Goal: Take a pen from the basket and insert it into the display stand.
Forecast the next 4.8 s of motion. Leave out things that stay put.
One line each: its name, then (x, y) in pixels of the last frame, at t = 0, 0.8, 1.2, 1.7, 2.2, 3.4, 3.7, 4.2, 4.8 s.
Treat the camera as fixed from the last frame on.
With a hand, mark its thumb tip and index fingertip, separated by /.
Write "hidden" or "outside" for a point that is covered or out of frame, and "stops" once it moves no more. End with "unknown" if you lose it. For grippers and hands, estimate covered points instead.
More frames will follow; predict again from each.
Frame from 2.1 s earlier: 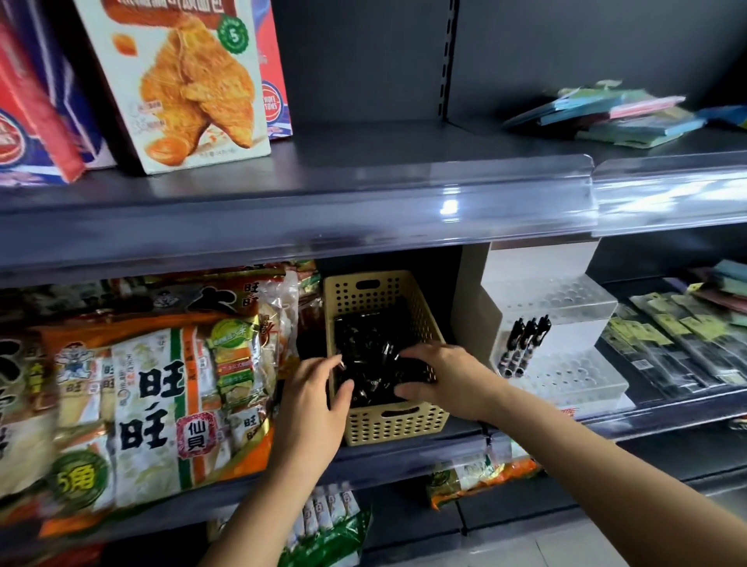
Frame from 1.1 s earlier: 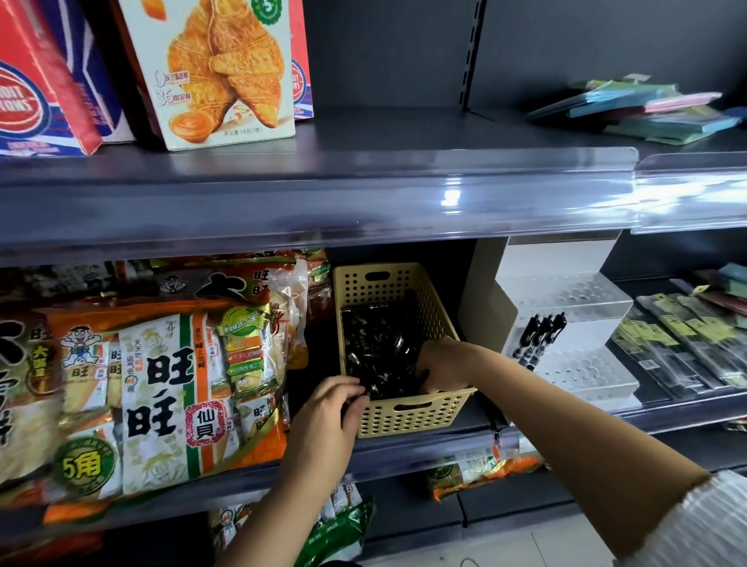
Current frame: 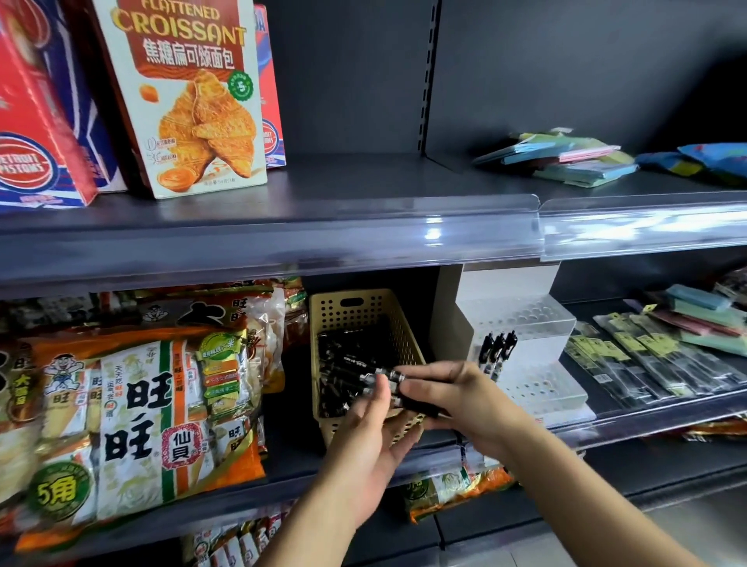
white tiered pen display stand: (505, 341) (505, 341) (505, 341) (505, 341) (496, 343) (545, 368) stops
bunch of black pens: (399, 395) (394, 422) (409, 427) (457, 431) (482, 425) (500, 450) (487, 429) (481, 428) (459, 416)
black click pen: hidden hidden (427, 389) (605, 385) (592, 385) (639, 378) (582, 361) (548, 360) (531, 366)
left hand: (390, 378)/(405, 383) (415, 381)/(414, 395) (442, 393)/(427, 408) (479, 418)/(471, 423) (498, 407)/(491, 410) (525, 429)/(507, 430) (526, 415)/(502, 412) (517, 408)/(503, 403) (505, 406)/(467, 388)
right hand: (399, 386)/(389, 375) (413, 422)/(407, 408) (424, 430)/(430, 431) (597, 390)/(580, 388) (587, 390)/(579, 393) (626, 387)/(620, 393) (562, 376)/(562, 380) (527, 382)/(518, 375) (513, 376)/(511, 380)

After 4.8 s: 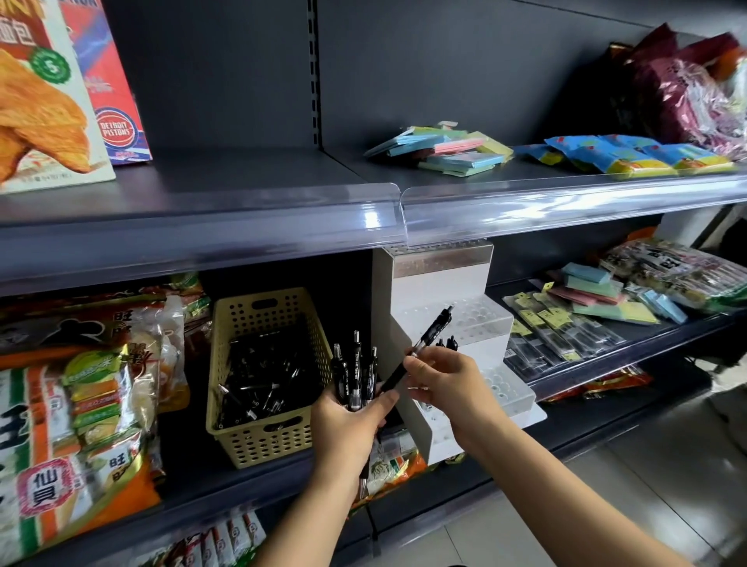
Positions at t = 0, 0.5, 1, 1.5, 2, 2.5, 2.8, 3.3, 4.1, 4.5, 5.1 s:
bunch of black pens: (356, 407) (344, 392) (331, 399) (331, 399) (335, 399) (341, 398) (343, 397) (339, 402) (341, 416) (340, 418) (341, 411)
black click pen: (418, 350) (436, 297) (426, 281) (412, 296) stops
black click pen: hidden hidden hidden hidden hidden hidden hidden (364, 372) (446, 280) (420, 289) (421, 298)
left hand: (398, 391)/(366, 378) (381, 372)/(355, 365) (362, 374)/(335, 371) (348, 366)/(348, 373) (351, 366)/(350, 373) (358, 366)/(359, 373) (361, 363)/(362, 361) (369, 366)/(363, 363) (364, 381)/(366, 387) (357, 388)/(362, 383) (365, 377)/(363, 383)
right hand: (405, 361)/(405, 366) (424, 312)/(425, 314) (421, 296)/(419, 293) (409, 319)/(405, 314) (411, 310)/(408, 314) (407, 310)/(410, 316) (408, 307)/(405, 307) (350, 416)/(371, 392) (439, 287)/(441, 280) (425, 298)/(421, 290) (424, 309)/(427, 299)

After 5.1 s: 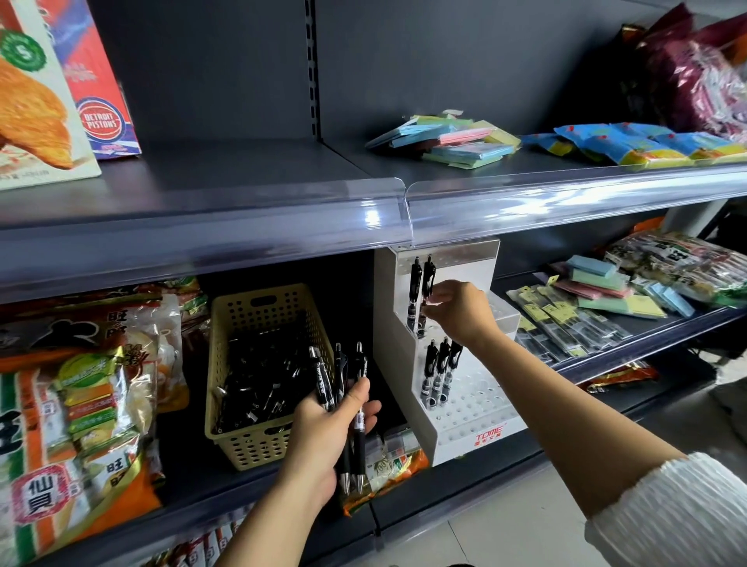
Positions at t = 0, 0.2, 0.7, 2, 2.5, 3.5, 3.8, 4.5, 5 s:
bunch of black pens: (343, 415) (348, 411) (356, 415) (347, 416) (342, 416) (341, 409) (351, 410) (374, 410) (378, 388)
black click pen: hidden hidden (392, 365) (456, 273) (446, 274) (437, 294) stops
black click pen: hidden hidden hidden hidden hidden hidden hidden (410, 357) (489, 277)
left hand: (368, 380)/(366, 386) (370, 373)/(366, 379) (392, 385)/(387, 384) (374, 379)/(370, 388) (368, 378)/(363, 392) (352, 369)/(371, 371) (367, 367)/(374, 371) (400, 374)/(402, 377) (391, 348)/(407, 356)
right hand: (428, 307)/(431, 296) (440, 291)/(442, 281) (392, 341)/(395, 359) (456, 274)/(452, 274) (450, 274)/(448, 269) (442, 303)/(437, 310) (447, 294)/(451, 277) (401, 362)/(406, 368) (487, 278)/(484, 279)

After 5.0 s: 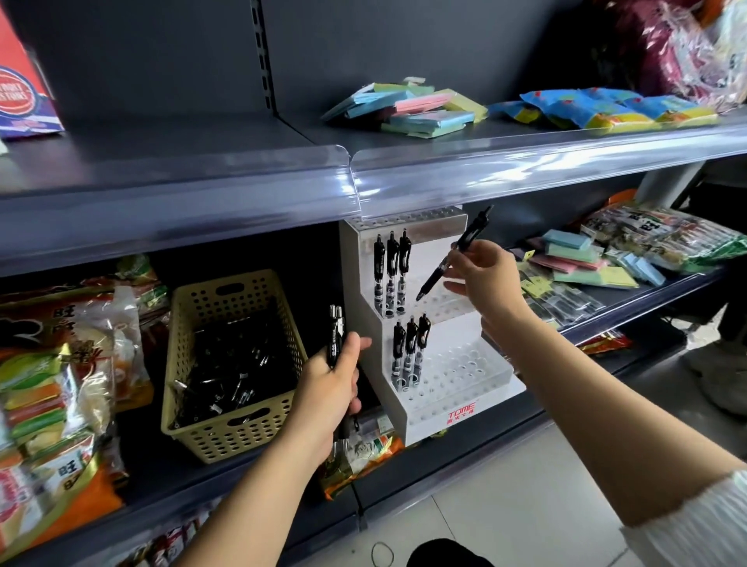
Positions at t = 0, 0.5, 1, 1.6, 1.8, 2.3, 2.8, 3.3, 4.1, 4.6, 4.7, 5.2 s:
bunch of black pens: (340, 372) (336, 373) (334, 377) (357, 370) (356, 373) hidden hidden hidden hidden hidden hidden hidden
black click pen: (454, 253) (423, 254) (415, 269) stops
black click pen: hidden hidden hidden (373, 364) (374, 367) (452, 275) (448, 247) (426, 266) stops
black click pen: hidden hidden hidden (347, 374) (349, 377) (348, 379) (340, 380) (331, 373) (374, 361) (401, 353) (407, 351) (475, 245)
left hand: (352, 330)/(370, 338) (345, 336)/(358, 321) (343, 333)/(352, 326) (373, 338)/(387, 334) (371, 336)/(383, 332) (366, 341)/(381, 332) (358, 345)/(374, 336) (348, 330)/(363, 341) (380, 317)/(388, 319) (406, 312)/(401, 310) (405, 315)/(397, 303) (392, 323)/(388, 300)
right hand: (452, 253)/(448, 255) (423, 255)/(421, 249) (416, 276)/(419, 270) (376, 364)/(384, 353) (364, 385)/(380, 364) (440, 286)/(440, 279) (436, 256)/(438, 249) (422, 277)/(422, 273) (441, 288)/(443, 274) (393, 363)/(397, 357) (399, 355)/(400, 349) (461, 256)/(471, 257)

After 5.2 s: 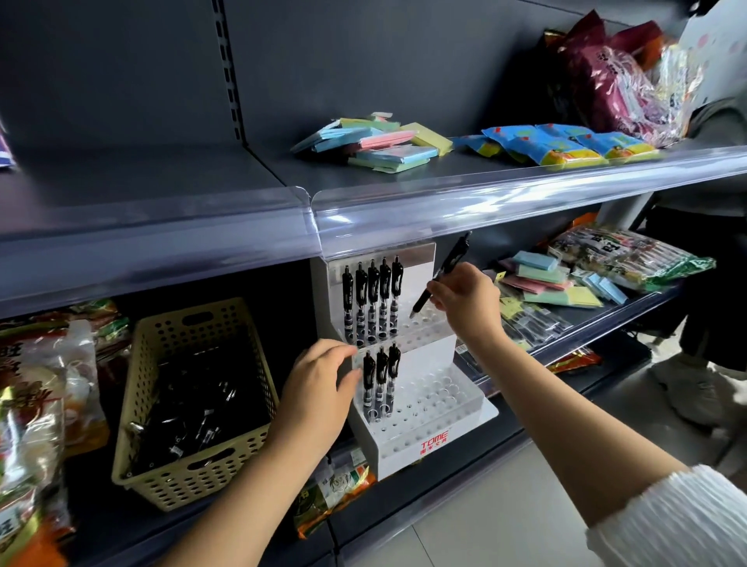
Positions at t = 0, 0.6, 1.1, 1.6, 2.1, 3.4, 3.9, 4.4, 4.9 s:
black click pen: (441, 275) (408, 288) stops
left hand: (359, 356)/(356, 332) (351, 350)/(352, 338) (350, 349)/(352, 332) (255, 396)/(258, 382) (147, 423)/(123, 402) (134, 427)/(137, 404) (133, 426)/(134, 406) (131, 427)/(128, 408) (129, 429)/(128, 407)
right hand: (429, 284)/(438, 286) (403, 294)/(405, 297) (402, 302)/(409, 299) (362, 332)/(359, 316) (218, 401)/(235, 370) (151, 428)/(154, 431) (166, 394)/(162, 395) (216, 404)/(220, 373) (196, 399)/(215, 363)

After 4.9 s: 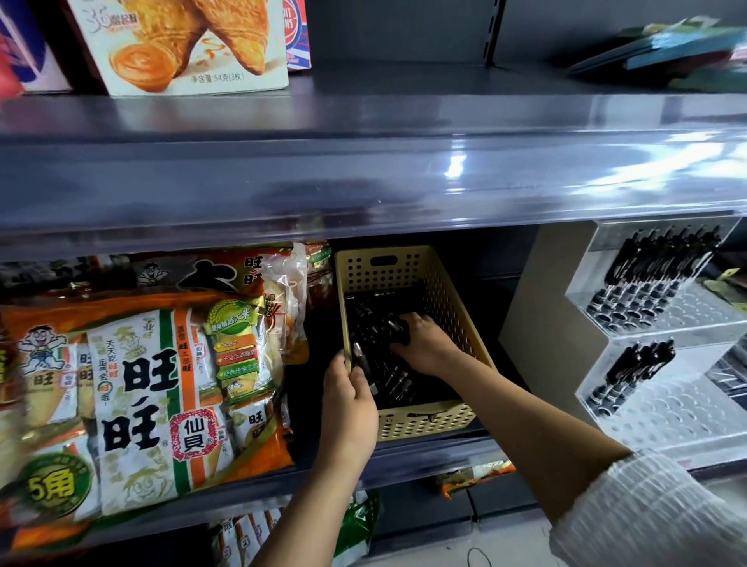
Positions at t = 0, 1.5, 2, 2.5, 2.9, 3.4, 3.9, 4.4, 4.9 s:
bunch of black pens: (403, 337) (456, 369) (510, 399) (604, 438) (645, 469) (634, 465) (632, 443) (656, 422) (614, 389)
black click pen: hidden hidden hidden hidden hidden (650, 478) (723, 399) outside outside
left hand: (354, 360)/(344, 338) (357, 361)/(348, 338) (447, 346)/(425, 324) (574, 402)/(599, 412) (684, 453)/(680, 429) (679, 448)/(697, 464) (679, 425)/(659, 443) (706, 410)/(695, 422) (636, 358)/(634, 380)
right hand: (390, 343)/(403, 310) (417, 357)/(424, 365) (472, 365)/(464, 376) (596, 386)/(556, 385) (641, 394)/(578, 403) (651, 442)/(652, 419) (692, 414)/(696, 398) (732, 383)/(724, 387) outside

